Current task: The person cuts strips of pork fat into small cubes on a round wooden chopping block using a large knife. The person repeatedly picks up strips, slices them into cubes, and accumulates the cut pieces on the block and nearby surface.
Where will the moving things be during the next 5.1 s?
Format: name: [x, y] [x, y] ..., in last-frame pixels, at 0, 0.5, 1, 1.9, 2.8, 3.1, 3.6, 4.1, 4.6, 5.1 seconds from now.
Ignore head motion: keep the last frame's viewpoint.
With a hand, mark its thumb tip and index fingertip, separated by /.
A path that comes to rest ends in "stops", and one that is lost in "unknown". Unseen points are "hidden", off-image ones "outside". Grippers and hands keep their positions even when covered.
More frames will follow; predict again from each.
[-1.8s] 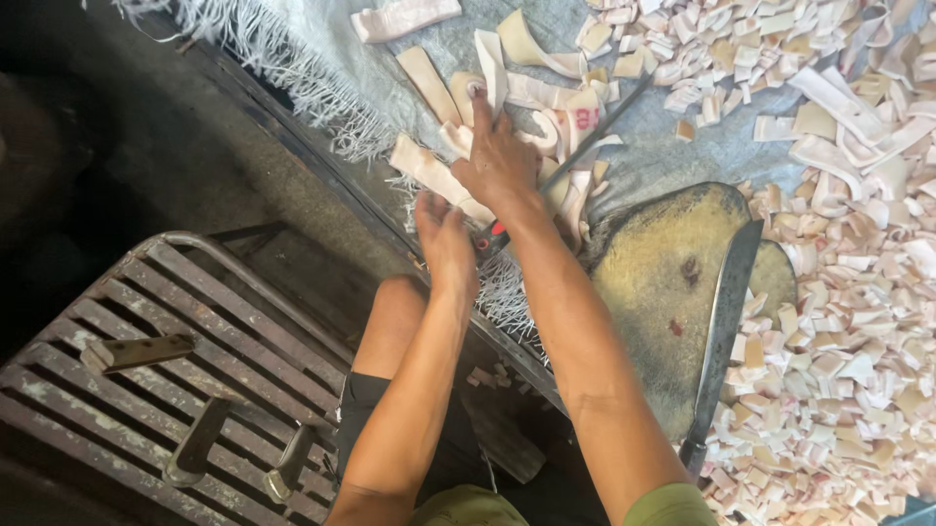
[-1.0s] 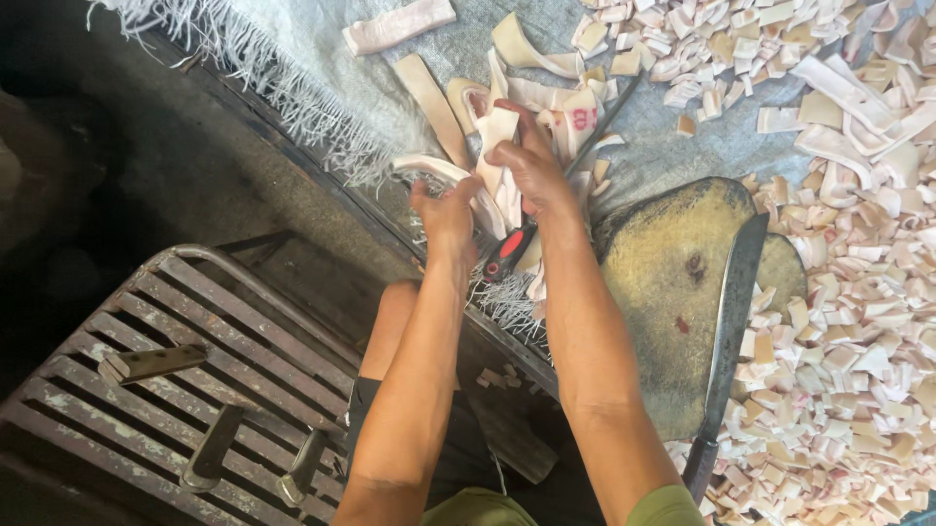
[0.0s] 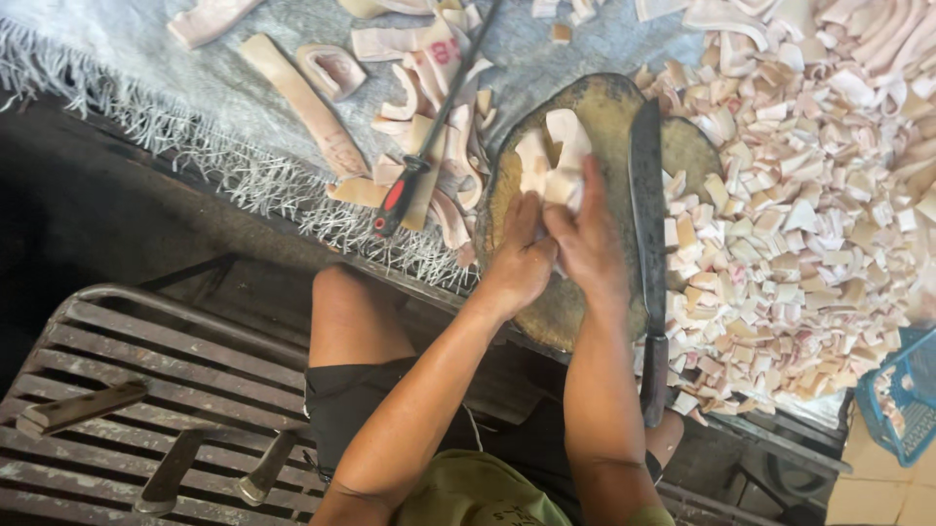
large knife: [652, 256] [652, 256] [652, 256] [652, 256] [652, 256] [652, 256] [643, 248] [629, 264] [587, 264] [509, 274]
wide pork fat strip: [532, 164] [588, 215] [588, 215] [588, 215] hidden hidden hidden hidden hidden hidden
long white pork fat strip: [567, 158] [608, 139] [608, 139] [608, 139] [608, 139] [608, 139] [608, 139] hidden hidden hidden
bunch of pork fat strips: hidden [419, 75] [410, 63] [327, 21] [567, 185] [562, 175] [551, 173] [574, 186] stops
curled pork fat strip: [331, 70] [331, 70] [331, 70] [363, 103] [349, 137] stops
left hand: [550, 239]/[535, 185] [383, 140]/[344, 111] [341, 118]/[280, 72] [349, 50]/[333, 11] [551, 216]/[546, 141] [545, 202]/[525, 118] [531, 122]/[522, 102] [482, 174]/[487, 123] [440, 207]/[432, 188] [450, 223]/[431, 196]
right hand: [555, 205]/[592, 152] [429, 98]/[454, 32] [426, 107]/[442, 23] [340, 42]/[347, 8] [583, 184]/[632, 157] [562, 195]/[596, 183] [628, 308]/[661, 293] [613, 358]/[629, 343] [553, 386]/[590, 349] [513, 384]/[532, 343]

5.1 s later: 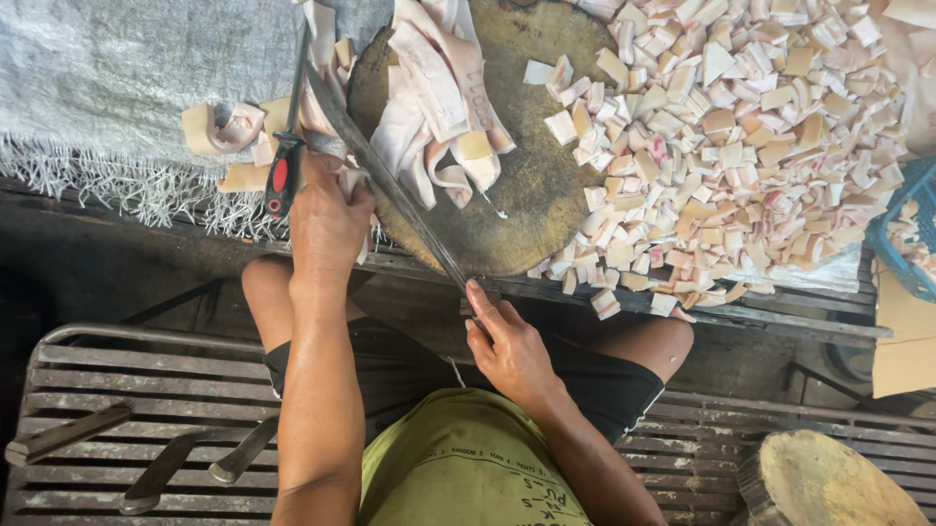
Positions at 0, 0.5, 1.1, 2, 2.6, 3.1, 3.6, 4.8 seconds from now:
large knife: [409, 216] [429, 245] [593, 218] [594, 158] [591, 192] [594, 193] [592, 208] [708, 213]
bunch of pork fat strips: [434, 105] [434, 105] [434, 105] [434, 105] [434, 105] [434, 105] [419, 87] [418, 103]
pork fat strip: [348, 178] [376, 206] [509, 188] [487, 197] [514, 209] [514, 209] [509, 209] [524, 207]
left hand: [360, 186]/[328, 164] [360, 186]/[344, 154] [507, 179]/[514, 132] [492, 220]/[483, 184] [515, 234]/[520, 198] [519, 226]/[517, 175] [483, 151]/[474, 133] [500, 227]/[505, 201]
right hand: [469, 327]/[470, 281] [474, 329]/[483, 298] [564, 319]/[564, 315] [603, 234]/[618, 194] [587, 273]/[603, 238] [593, 279]/[613, 238] [584, 292]/[603, 253] [624, 323]/[662, 296]

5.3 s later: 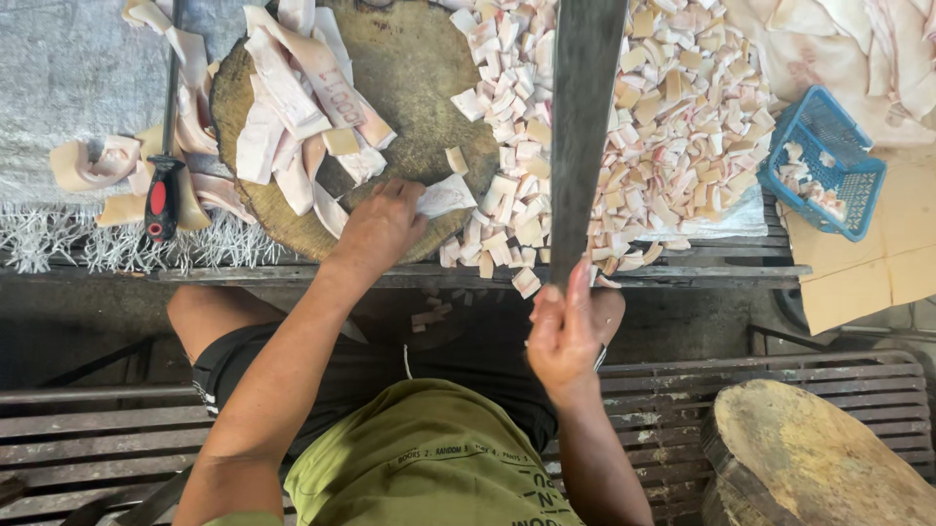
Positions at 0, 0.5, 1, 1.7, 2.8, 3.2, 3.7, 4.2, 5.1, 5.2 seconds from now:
large knife: [576, 161] [570, 162] [574, 165] [508, 174] [472, 231] [644, 110] [537, 202] [512, 192] [480, 197] [506, 173]
pork fat strip: hidden hidden hidden hidden hidden [335, 111] [353, 113] [424, 211] [425, 209] [416, 214]
left hand: [421, 219]/[416, 195] [429, 216]/[424, 193] [440, 216]/[431, 176] [434, 188]/[437, 162] [374, 147]/[362, 117] [412, 129]/[372, 82] [344, 125]/[355, 79] [400, 240]/[397, 209] [395, 235]/[385, 201] [387, 228]/[374, 203]
right hand: [541, 292]/[567, 255] [540, 294]/[563, 259] [563, 297]/[590, 256] [523, 297]/[539, 254] [533, 309]/[528, 269] [629, 190]/[654, 145] [541, 286]/[559, 240] [535, 299]/[549, 255] [520, 289]/[525, 244] [535, 287]/[546, 242]

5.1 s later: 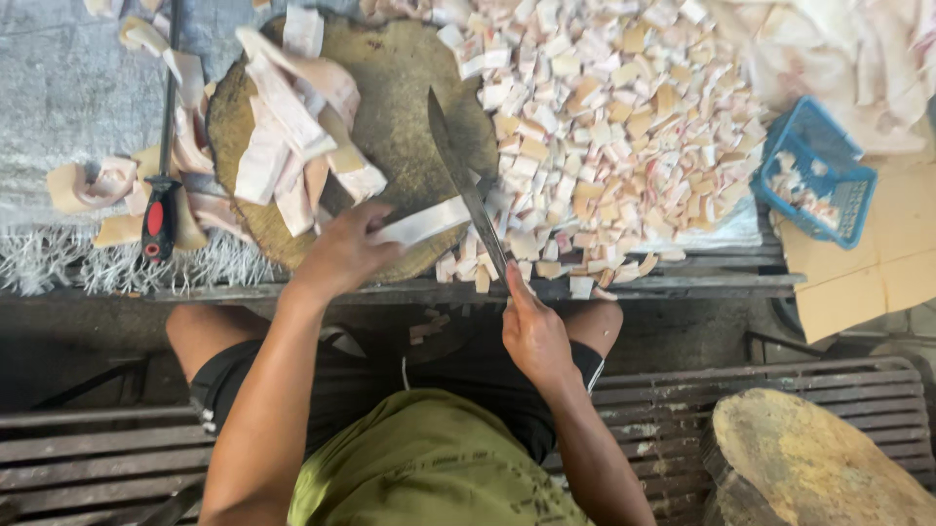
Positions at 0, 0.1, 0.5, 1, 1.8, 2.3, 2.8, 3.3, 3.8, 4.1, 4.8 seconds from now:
large knife: [475, 212] [501, 188] [470, 208] [469, 206] [462, 210] [469, 209] [463, 214] [473, 222] [462, 240] [569, 147] [542, 206]
pork fat strip: [421, 224] [412, 229] [413, 224] [415, 221] [422, 215] [431, 213] [437, 211] [442, 204] hidden hidden hidden
pork fat strip: hidden hidden hidden hidden hidden hidden hidden hidden [291, 104] [292, 100] [358, 132]
left hand: [391, 250]/[381, 216] [383, 243]/[370, 219] [385, 234]/[378, 220] [389, 228]/[389, 210] [400, 218]/[397, 203] [412, 212]/[406, 200] [422, 208]/[417, 199] [426, 202]/[422, 196] [363, 181]/[336, 138] [335, 124]/[277, 70] [358, 173]/[351, 126]
right hand: [516, 302]/[520, 258] [531, 300]/[542, 255] [510, 314]/[512, 266] [514, 311]/[518, 264] [506, 306]/[508, 264] [509, 301]/[514, 259] [506, 307]/[511, 261] [513, 316]/[516, 277] [521, 334]/[520, 290] [575, 236]/[590, 196] [542, 284]/[559, 239]

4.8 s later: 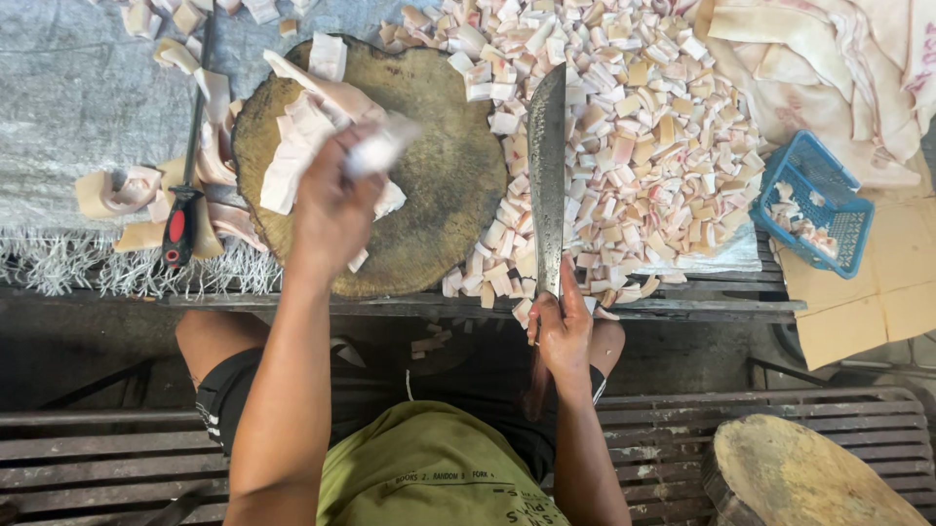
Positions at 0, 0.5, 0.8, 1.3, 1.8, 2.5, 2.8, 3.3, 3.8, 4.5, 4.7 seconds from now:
large knife: [547, 226] [519, 210] [476, 229] [474, 228] [474, 226] [539, 189] [474, 228] [471, 230] [490, 233] [504, 217] [506, 213]
pork fat strip: [374, 150] [432, 235] [427, 236] [431, 233] [437, 232] [443, 228] [445, 227] [446, 224] hidden hidden hidden
long stamped pork fat strip: [339, 96] [339, 96] [339, 96] [339, 96] [339, 96] [339, 96] [339, 96] [339, 96] [336, 93] [435, 105] [435, 226]
left hand: [372, 189]/[368, 145] [397, 265]/[400, 228] [386, 258]/[379, 241] [405, 254]/[402, 228] [417, 246]/[415, 223] [428, 242]/[427, 217] [436, 243]/[432, 220] [422, 242]/[419, 216] [367, 127]/[378, 90] [439, 99]/[435, 87] [430, 232]/[424, 218]
right hand: [546, 302]/[563, 259] [539, 327]/[552, 283] [514, 330]/[522, 287] [515, 323]/[521, 279] [510, 325]/[514, 280] [544, 323]/[564, 282] [509, 324]/[515, 277] [504, 332]/[512, 287] [517, 320]/[524, 277] [515, 290]/[530, 250] [516, 288]/[531, 248]

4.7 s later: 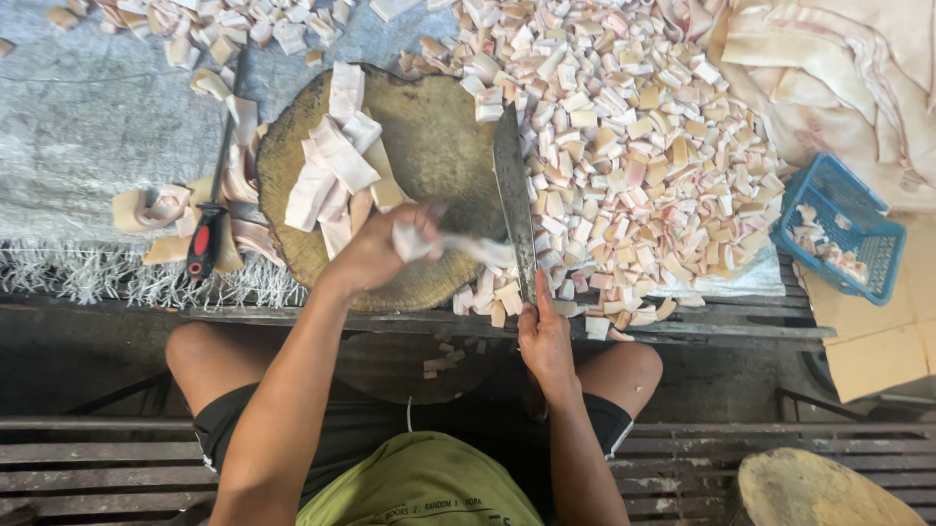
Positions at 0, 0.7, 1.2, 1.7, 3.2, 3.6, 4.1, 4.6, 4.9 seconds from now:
large knife: [519, 234] [524, 232] [524, 227] [522, 231] [531, 224] [579, 213] [558, 222] [543, 214] [519, 229]
long stamped pork fat strip: [446, 244] [423, 237] [439, 232] [443, 199] [435, 259] [426, 262] [435, 257] stops
left hand: [442, 250]/[436, 236] [408, 211]/[402, 193] [453, 251]/[448, 211] [432, 227]/[436, 187] [401, 304]/[383, 270] [380, 310]/[376, 274] [366, 301]/[386, 272] [379, 294]/[396, 271] [392, 288]/[406, 267]
right hand: [528, 308]/[543, 269] [529, 311]/[545, 269] [525, 314]/[541, 271] [523, 313]/[541, 271] [546, 349]/[557, 312] [569, 347]/[591, 307] [558, 349]/[577, 314] [545, 348]/[563, 306] [544, 341]/[554, 298]

